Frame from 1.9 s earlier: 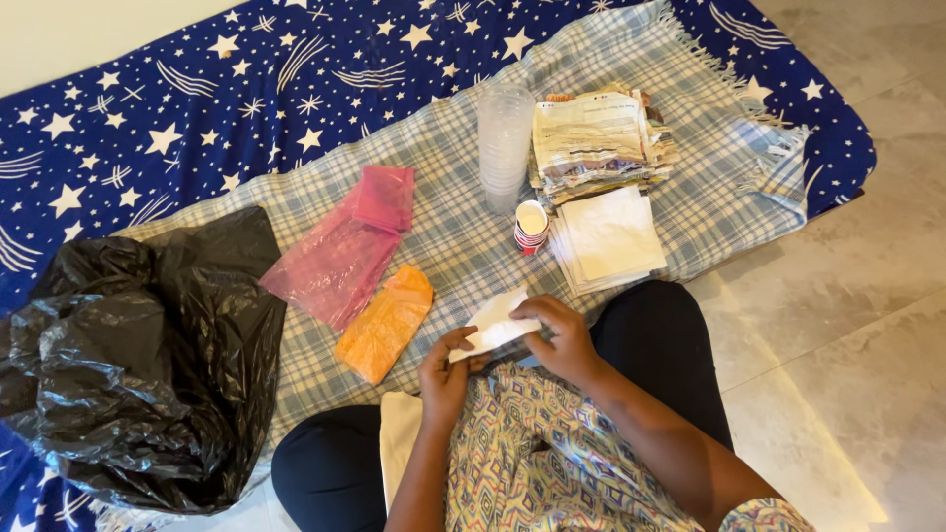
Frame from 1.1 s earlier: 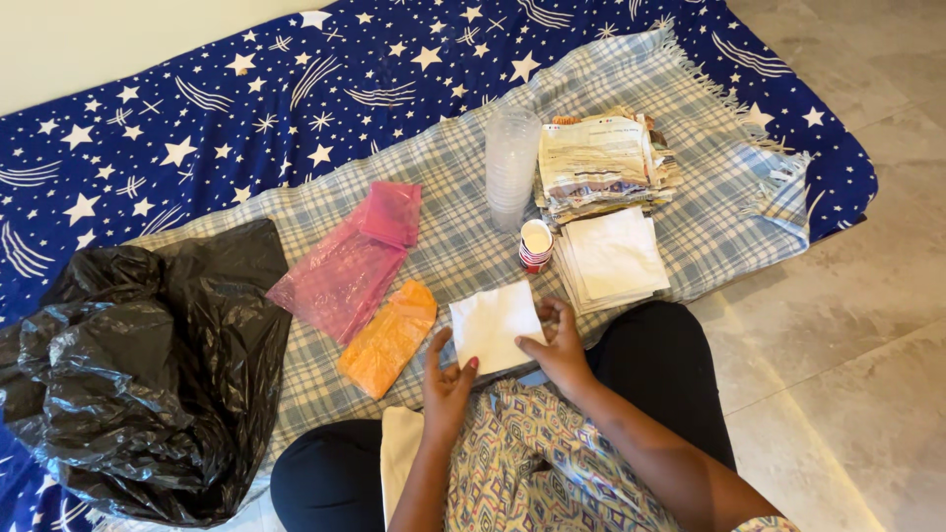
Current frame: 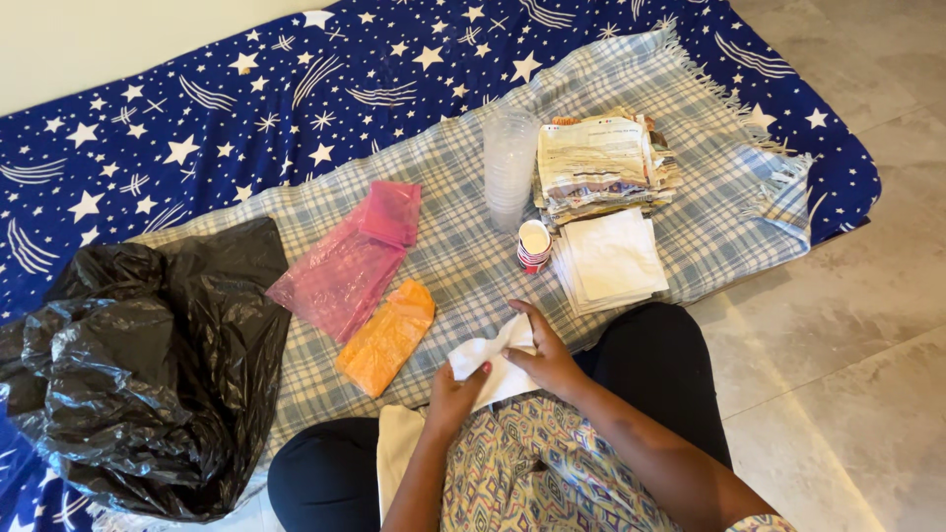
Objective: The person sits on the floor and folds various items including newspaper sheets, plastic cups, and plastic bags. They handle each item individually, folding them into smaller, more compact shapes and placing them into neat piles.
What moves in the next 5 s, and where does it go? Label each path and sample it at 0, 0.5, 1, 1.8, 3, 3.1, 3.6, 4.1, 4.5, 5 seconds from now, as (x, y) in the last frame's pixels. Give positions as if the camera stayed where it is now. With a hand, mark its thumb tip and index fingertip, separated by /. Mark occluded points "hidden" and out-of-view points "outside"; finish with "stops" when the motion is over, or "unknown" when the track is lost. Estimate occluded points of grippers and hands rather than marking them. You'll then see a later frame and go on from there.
white paper napkin: (495, 362) (506, 359) (529, 321) (602, 254) (601, 261) stops
orange plastic bag: (386, 337) (386, 337) (386, 337) (386, 337) (397, 320) (399, 320) (405, 321) (421, 318) (433, 312) (435, 315)
left hand: (488, 366)/(488, 353) (464, 380)/(484, 365) (435, 351)/(445, 332) (406, 349)/(435, 333) (395, 357)/(358, 348) (406, 358)/(363, 348) (460, 354)/(427, 326) (463, 359)/(438, 328) (467, 359)/(441, 332) (438, 348)/(424, 316)
right hand: (506, 353)/(510, 304) (530, 333)/(529, 302) (567, 295)/(564, 298) (591, 278)/(593, 250) (434, 330)/(432, 305) (429, 325)/(425, 300) (471, 324)/(475, 299) (458, 301)/(468, 281) (471, 317)/(475, 294) (437, 346)/(439, 306)

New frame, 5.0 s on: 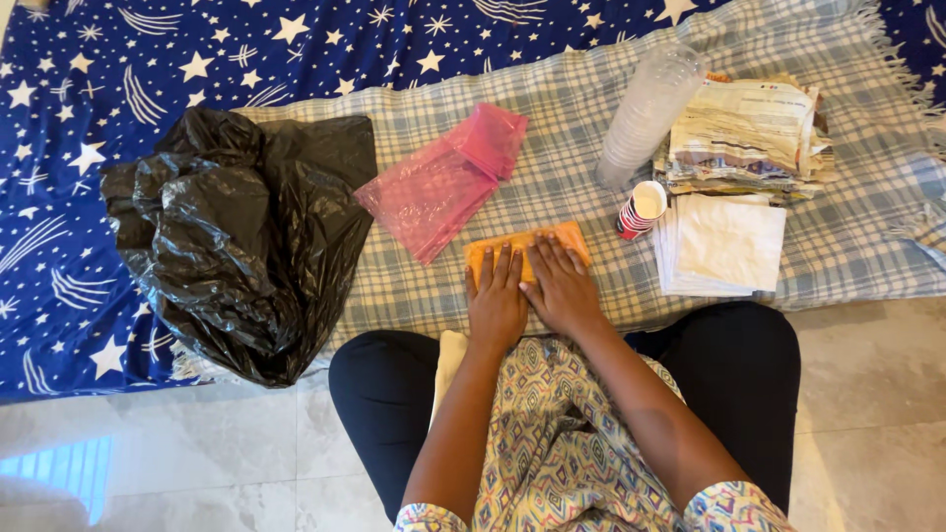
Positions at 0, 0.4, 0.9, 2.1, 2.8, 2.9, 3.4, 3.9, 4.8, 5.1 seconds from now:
left hand: (523, 286)/(516, 251) (503, 273)/(486, 244) (492, 278)/(460, 265) (506, 275)/(480, 253) (570, 291)/(548, 248) (568, 289)/(547, 248) (560, 296)/(556, 253) (569, 303)/(555, 256) (523, 294)/(519, 265) (497, 278)/(483, 259)
right hand: (523, 283)/(533, 244) (541, 269)/(562, 228) (567, 262)/(601, 229) (532, 290)/(532, 261) (534, 308)/(535, 262) (544, 313)/(537, 269) (517, 292)/(519, 257) (504, 277)/(512, 244) (539, 291)/(529, 255) (520, 297)/(527, 254)

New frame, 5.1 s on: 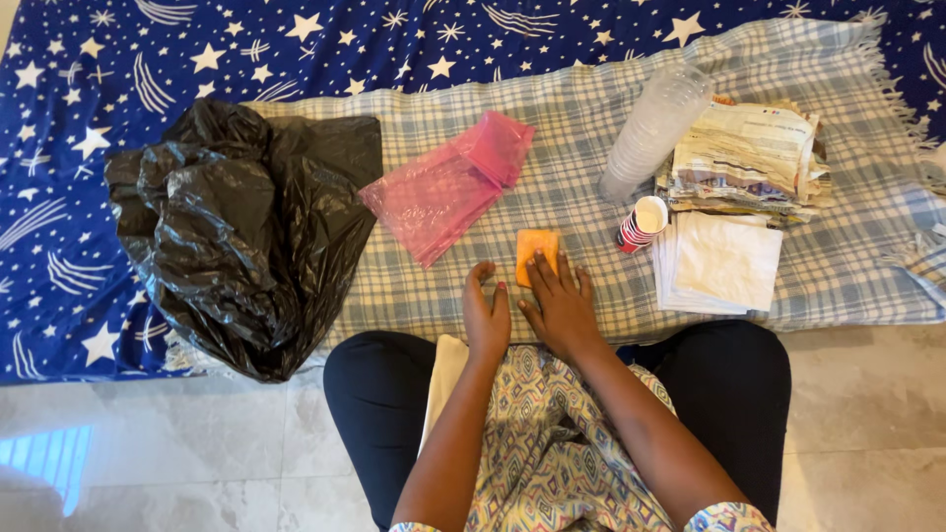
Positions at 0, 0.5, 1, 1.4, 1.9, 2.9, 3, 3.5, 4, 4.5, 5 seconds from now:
orange plastic bag: (537, 256) (554, 253) (577, 248) (585, 258) (596, 243) (596, 225) stops
pink plastic bag: (446, 188) (446, 188) (446, 188) (446, 188) (446, 188) (446, 188) (454, 188) (450, 206) (444, 222) (439, 221) (450, 252)
left hand: (500, 283)/(487, 264) (530, 293)/(512, 269) (576, 294)/(574, 262) (583, 313)/(581, 278) (606, 279)/(593, 240) (528, 235)/(508, 207) (493, 238)/(480, 210) (455, 273)/(443, 251) (478, 270)/(475, 252) (473, 264)/(462, 235) (486, 272)/(478, 275)
right hand: (522, 304)/(531, 262) (556, 286)/(554, 262) (571, 291)/(570, 269) (589, 304)/(604, 273) (606, 290)/(621, 263) (597, 285)/(599, 268) (595, 286)/(597, 271) (579, 291)/(579, 281) (569, 299)/(568, 290) stops

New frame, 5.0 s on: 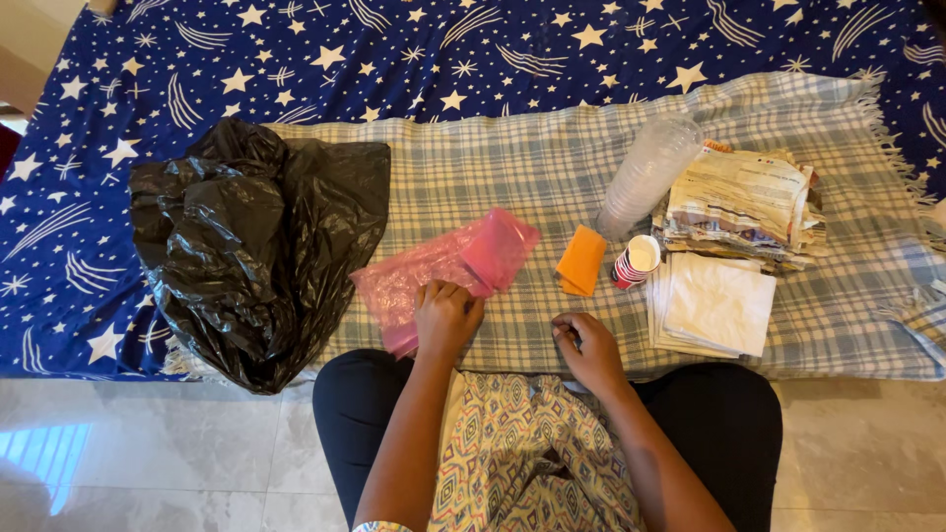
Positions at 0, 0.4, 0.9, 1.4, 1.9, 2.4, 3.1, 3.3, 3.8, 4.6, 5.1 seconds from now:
pink plastic bag: (443, 276) (443, 279) (443, 279) (437, 279) (446, 270) (494, 300) (499, 289) (513, 287) (509, 282) (485, 285) (484, 284)
left hand: (477, 298)/(468, 301) (474, 301)/(468, 294) (489, 302)/(492, 279) (480, 298)/(479, 275) (480, 297)/(483, 284) (514, 341)/(522, 327) (457, 305)/(460, 287) (475, 312)/(483, 295) (466, 308)/(452, 276) (437, 293)/(408, 279) (419, 276)/(397, 263)
right hand: (555, 331)/(557, 322) (555, 333)/(557, 324) (554, 334)/(556, 325) (554, 334)/(556, 324) (554, 332)/(557, 325) (565, 316)/(549, 317) (583, 333)/(578, 317) (601, 328)/(595, 323) (600, 331)/(595, 324) (572, 342)/(574, 327) (570, 346)/(577, 337)

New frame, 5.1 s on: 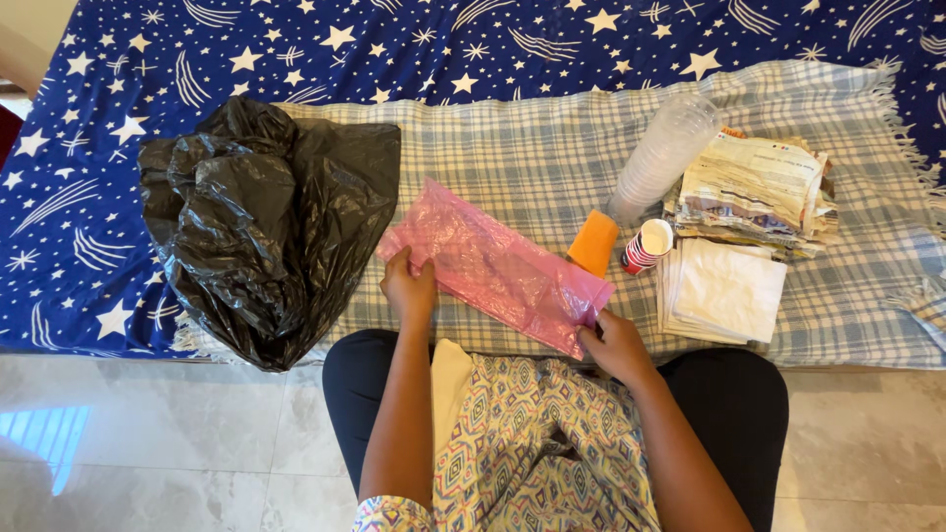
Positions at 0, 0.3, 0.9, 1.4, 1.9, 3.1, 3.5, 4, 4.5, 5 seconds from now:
pink plastic bag: (494, 269) (494, 271) (498, 270) (494, 267) (491, 269) (495, 272) (518, 283) (504, 288) (487, 287) (506, 279)
left hand: (429, 259)/(408, 246) (427, 267)/(395, 257) (443, 271)/(402, 255) (558, 299)/(546, 259) (504, 253)/(493, 224) (463, 248)/(443, 208) (549, 344)/(558, 297) (531, 345)/(544, 332) (472, 301)/(490, 294) (493, 305)/(501, 296)
right hand: (580, 332)/(587, 323) (583, 330)/(588, 320) (590, 314)/(593, 308) (588, 313)/(592, 306) (589, 311)/(595, 312) (596, 311)/(594, 316) (617, 318)/(605, 321) (588, 333)/(593, 296) (557, 324)/(553, 307) (573, 309)/(576, 295)

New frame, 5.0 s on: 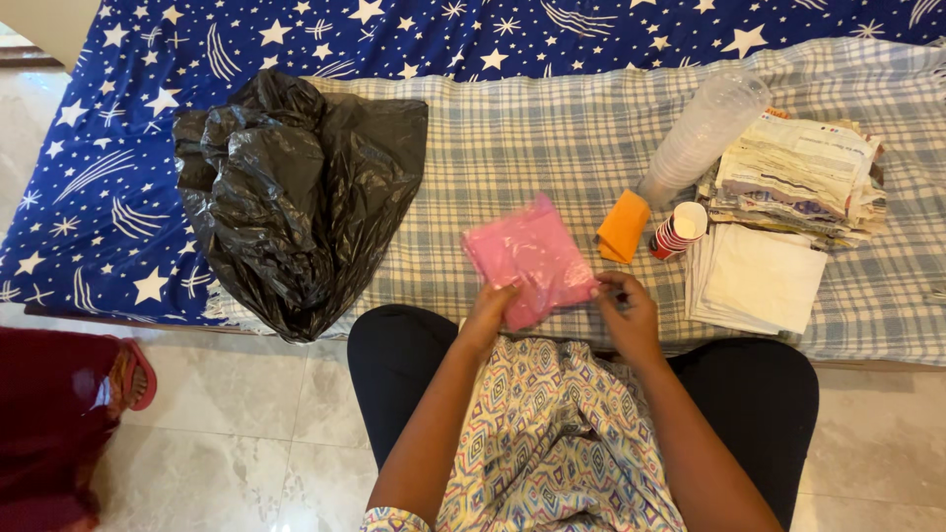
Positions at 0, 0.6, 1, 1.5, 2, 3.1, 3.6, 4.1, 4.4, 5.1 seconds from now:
left hand: (515, 286)/(523, 277) (539, 313)/(520, 271) (535, 319)/(495, 274) (537, 319)/(490, 272) (533, 311)/(503, 270) (561, 276)/(556, 237) (561, 277)/(555, 238) (571, 274)/(570, 238) (568, 271)/(563, 232) (499, 302)/(520, 271)
right hand: (596, 294)/(600, 280) (604, 282)/(605, 267) (597, 275)/(599, 262) (592, 282)/(601, 262) (544, 308)/(543, 275) (549, 308)/(551, 275) (547, 307)/(550, 275) (549, 310)/(554, 279) stops

